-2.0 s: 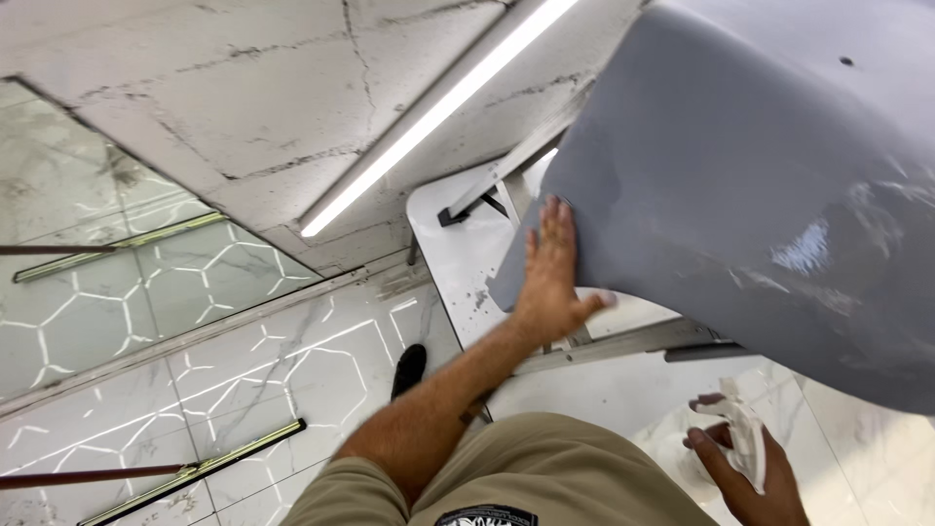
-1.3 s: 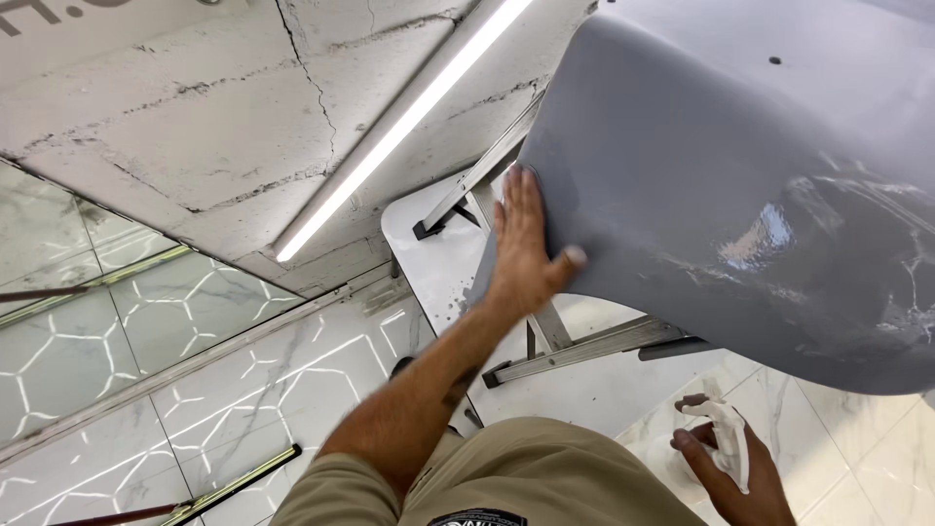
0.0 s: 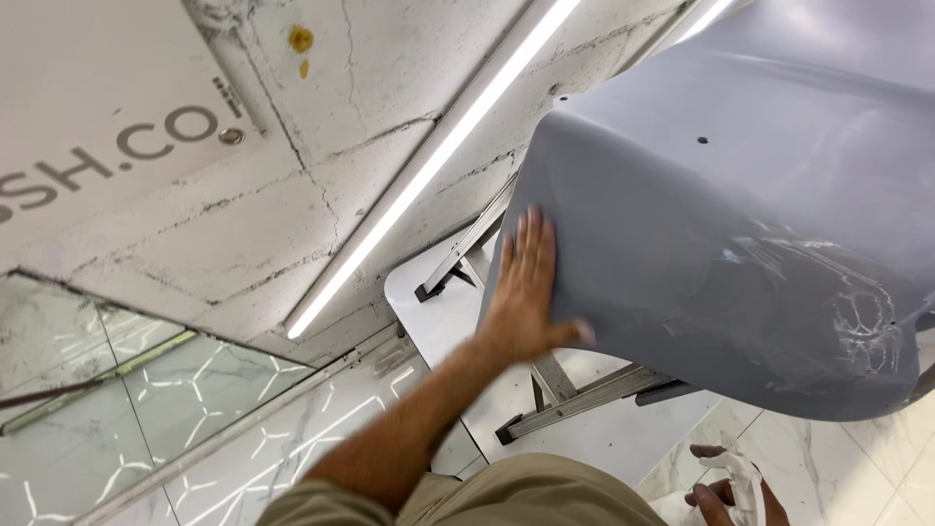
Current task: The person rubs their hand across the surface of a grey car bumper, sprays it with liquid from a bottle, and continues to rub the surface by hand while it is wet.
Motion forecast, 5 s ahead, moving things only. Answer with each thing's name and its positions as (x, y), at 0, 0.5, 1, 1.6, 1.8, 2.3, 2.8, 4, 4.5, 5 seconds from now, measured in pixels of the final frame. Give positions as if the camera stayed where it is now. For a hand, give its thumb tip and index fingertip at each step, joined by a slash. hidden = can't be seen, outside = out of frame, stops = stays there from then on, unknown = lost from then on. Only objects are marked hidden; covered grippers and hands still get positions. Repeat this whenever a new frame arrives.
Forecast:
white spray bottle: (726, 494) (695, 508) (662, 514) (654, 519) (667, 521) (660, 510) (653, 491) (608, 439) (637, 471) (645, 483)
round grey sanding disc: hidden (540, 236) (521, 230) (555, 137) (548, 211) (551, 206) (535, 136) (542, 138) (535, 157) hidden
left hand: (595, 330)/(545, 215) (592, 336)/(554, 217) (566, 330)/(541, 225) (594, 267)/(574, 145) (580, 334)/(565, 210) (598, 318)/(556, 202) (577, 263)/(550, 145) (563, 270)/(553, 155) (565, 291)/(546, 178) (575, 271)/(549, 163)
right hand: (695, 485)/(693, 452) (675, 491)/(675, 458) (651, 504)/(653, 471) (640, 503)/(639, 468) (650, 500)/(645, 463) (643, 493)/(640, 459) (636, 481)/(634, 446) (589, 419)/(602, 383) (617, 452)/(621, 422) (626, 464)/(634, 436)

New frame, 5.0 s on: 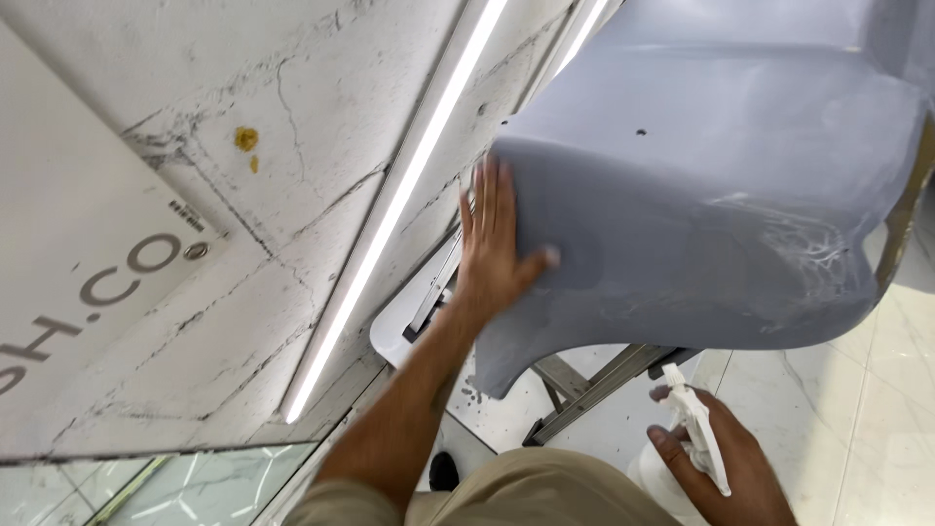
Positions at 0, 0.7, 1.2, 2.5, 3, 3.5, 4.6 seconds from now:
white spray bottle: (681, 443) (698, 451) (719, 457) (755, 464) (763, 443) (759, 412) (748, 400)
left hand: (561, 271)/(506, 178) (565, 351)/(520, 260) (564, 322)/(501, 239) (565, 319)/(493, 256) (551, 342)/(482, 301) (535, 344)/(485, 321) (572, 328)/(496, 289)
right hand: (660, 431)/(656, 402) (680, 437)/(674, 409) (700, 446)/(690, 416) (728, 444)/(729, 410) (739, 438)/(722, 408) (734, 421)/(716, 392) (718, 414)/(702, 385)

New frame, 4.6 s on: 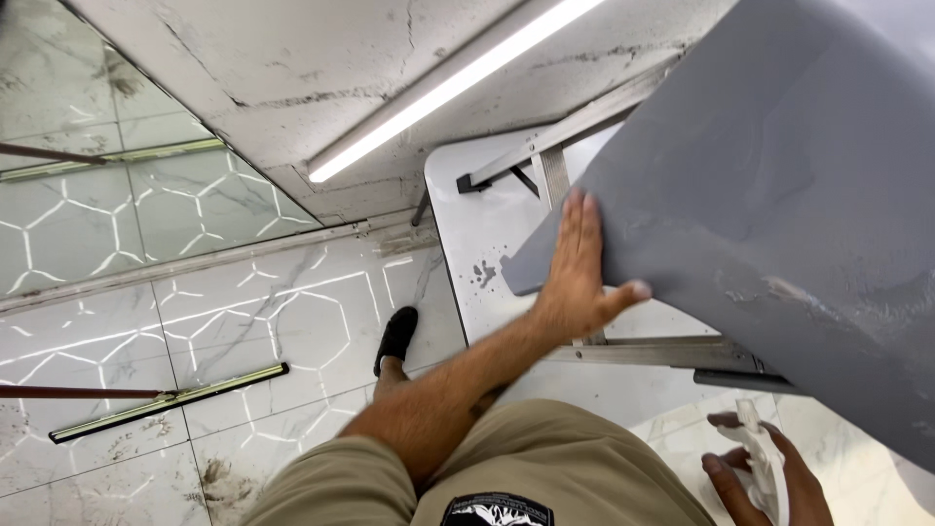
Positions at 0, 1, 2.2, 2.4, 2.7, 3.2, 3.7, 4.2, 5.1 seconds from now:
white spray bottle: (745, 469) (683, 423) (673, 438) (686, 437) (688, 440) (687, 437) (691, 438) (692, 437) (703, 447)
left hand: (643, 280)/(588, 193) (602, 322)/(578, 223) (640, 305)/(614, 186) (635, 338)/(602, 226) (636, 300)/(584, 210) (677, 258)/(624, 163) (641, 260)/(588, 180) (657, 293)/(599, 197) (616, 232)/(571, 193)
right hand: (704, 457)/(708, 424) (655, 408)/(661, 363) (646, 419)/(655, 384) (659, 420)/(666, 381) (661, 424)/(669, 380) (657, 420)/(660, 376) (664, 424)/(670, 383) (660, 424)/(668, 381) (668, 431)/(670, 396)

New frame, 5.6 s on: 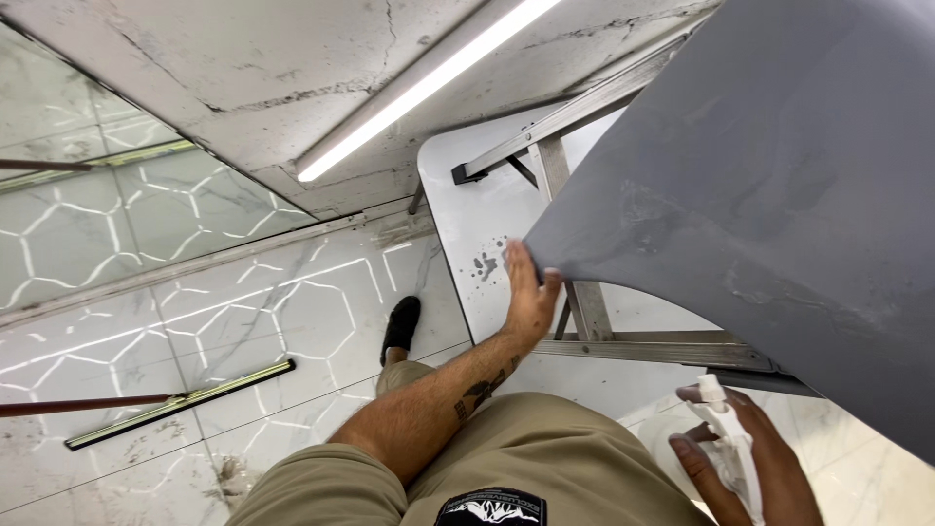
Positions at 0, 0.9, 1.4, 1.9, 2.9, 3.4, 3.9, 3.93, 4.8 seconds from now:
white spray bottle: (716, 451) (735, 463) (734, 466) (731, 472) (710, 493) (683, 486) (702, 491) (705, 492) (723, 485)
left hand: (561, 275)/(525, 238) (549, 266)/(519, 236) (557, 276)/(531, 236) (569, 268)/(540, 222) (619, 276)/(572, 202) (648, 278)/(597, 192) (624, 279)/(575, 201) (630, 277)/(580, 196) (688, 224)/(646, 116)
right hand: (680, 439)/(683, 396) (694, 449)/(695, 404) (696, 452)/(699, 408) (698, 462)/(699, 415) (680, 479)/(693, 434) (651, 469)/(670, 424) (671, 475)/(688, 432) (672, 475)/(689, 432) (689, 475)/(698, 430)

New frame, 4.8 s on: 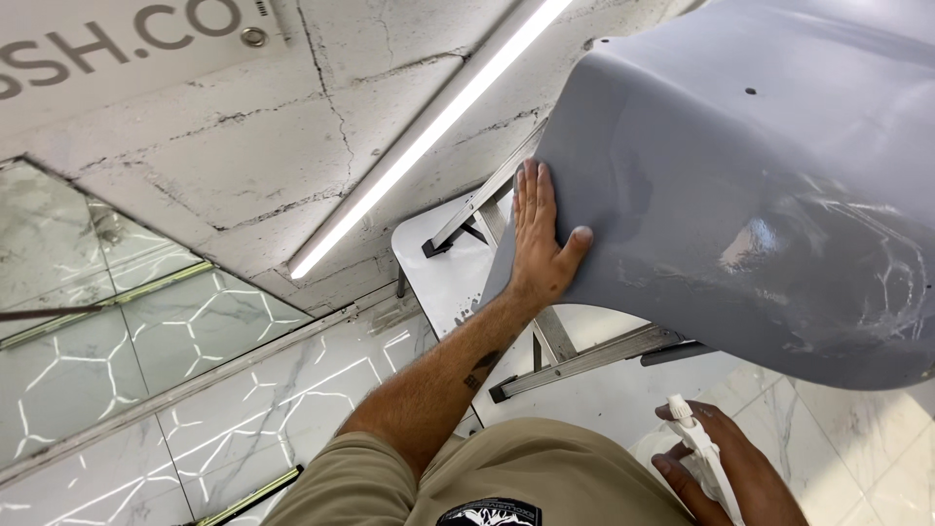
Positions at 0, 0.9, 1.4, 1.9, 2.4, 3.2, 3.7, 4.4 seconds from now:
white spray bottle: (690, 460) (691, 454) (678, 453) (617, 385) (587, 364) (639, 395) (647, 402) (647, 414)
left hand: (585, 241)/(542, 173) (581, 315)/(532, 231) (578, 282)/(530, 207) (565, 369)/(524, 294) (565, 372)/(525, 297) (583, 319)/(541, 244) (566, 282)/(520, 233) (587, 288)/(553, 215)
right hand: (659, 458)/(659, 417) (661, 452)/(659, 408) (655, 451)/(653, 410) (591, 384)/(597, 356) (562, 361)/(579, 362) (611, 387)/(619, 356) (618, 393)/(622, 366) (621, 406)/(624, 375)

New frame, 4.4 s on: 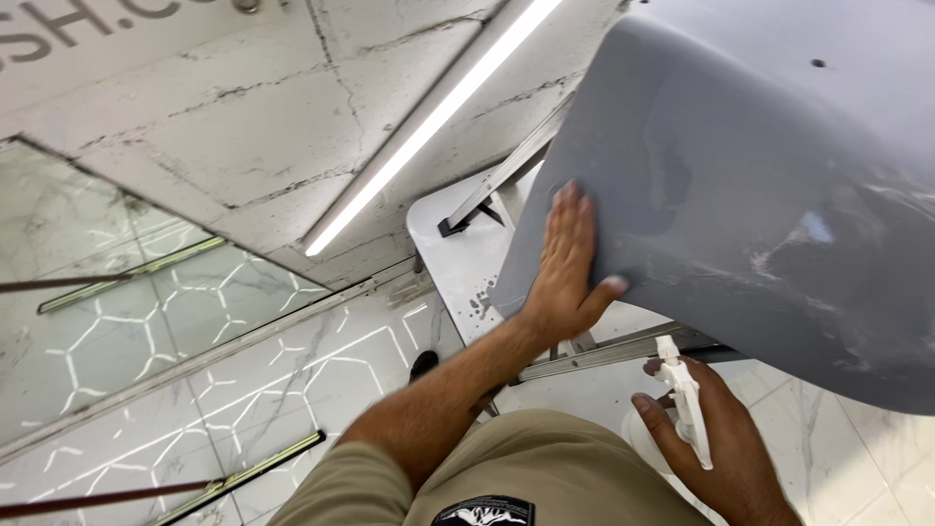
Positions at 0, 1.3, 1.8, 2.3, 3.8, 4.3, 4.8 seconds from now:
white spray bottle: (672, 413) (727, 443) (721, 444) (748, 453) (700, 465) (724, 498) (735, 521)
round grey sanding disc: (571, 202) hidden hidden hidden (596, 231) (673, 250) (895, 320)
left hand: (614, 279)/(581, 197) (524, 296)/(499, 259) (549, 307)/(519, 251) (551, 319)/(512, 279) (643, 329)/(624, 235) (676, 380)/(698, 285) (829, 406)/(916, 370)
right hand: (644, 403)/(649, 370) (691, 436)/(683, 400) (690, 441)/(681, 403) (715, 445)/(708, 410) (672, 445)/(680, 417) (709, 459)/(713, 444) (729, 480)/(738, 467)

